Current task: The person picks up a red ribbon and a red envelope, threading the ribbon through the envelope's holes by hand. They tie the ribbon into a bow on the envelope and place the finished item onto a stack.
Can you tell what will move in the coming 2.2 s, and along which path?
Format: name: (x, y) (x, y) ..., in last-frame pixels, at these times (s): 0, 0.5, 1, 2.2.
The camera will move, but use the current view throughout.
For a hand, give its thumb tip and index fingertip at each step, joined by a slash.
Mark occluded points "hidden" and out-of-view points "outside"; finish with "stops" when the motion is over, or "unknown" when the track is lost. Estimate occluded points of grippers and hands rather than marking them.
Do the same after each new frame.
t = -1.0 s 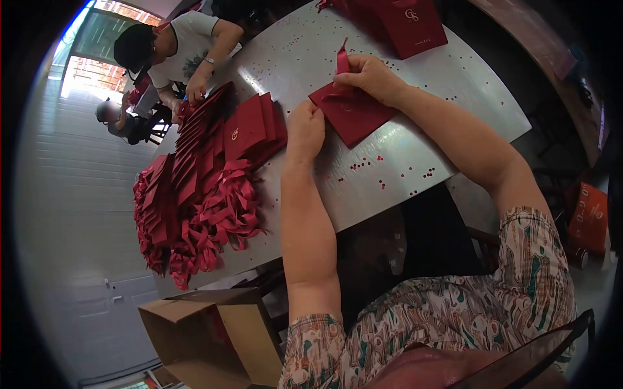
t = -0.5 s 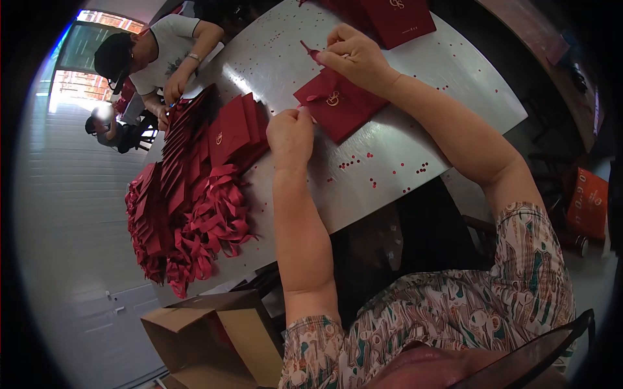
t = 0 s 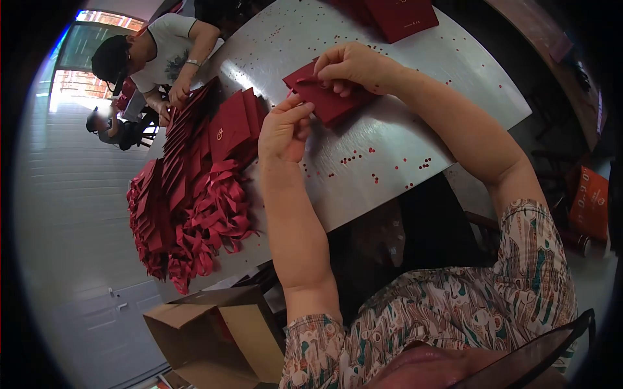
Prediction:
red paper gift bag with gold logo: (329, 91) (329, 89) (325, 91) (307, 87)
red satin ribbon: (311, 80) (310, 73) (305, 76) (296, 76)
right hand: (321, 72)/(315, 74) (322, 68)/(316, 66) (319, 84)/(316, 83) (314, 91)/(317, 88)

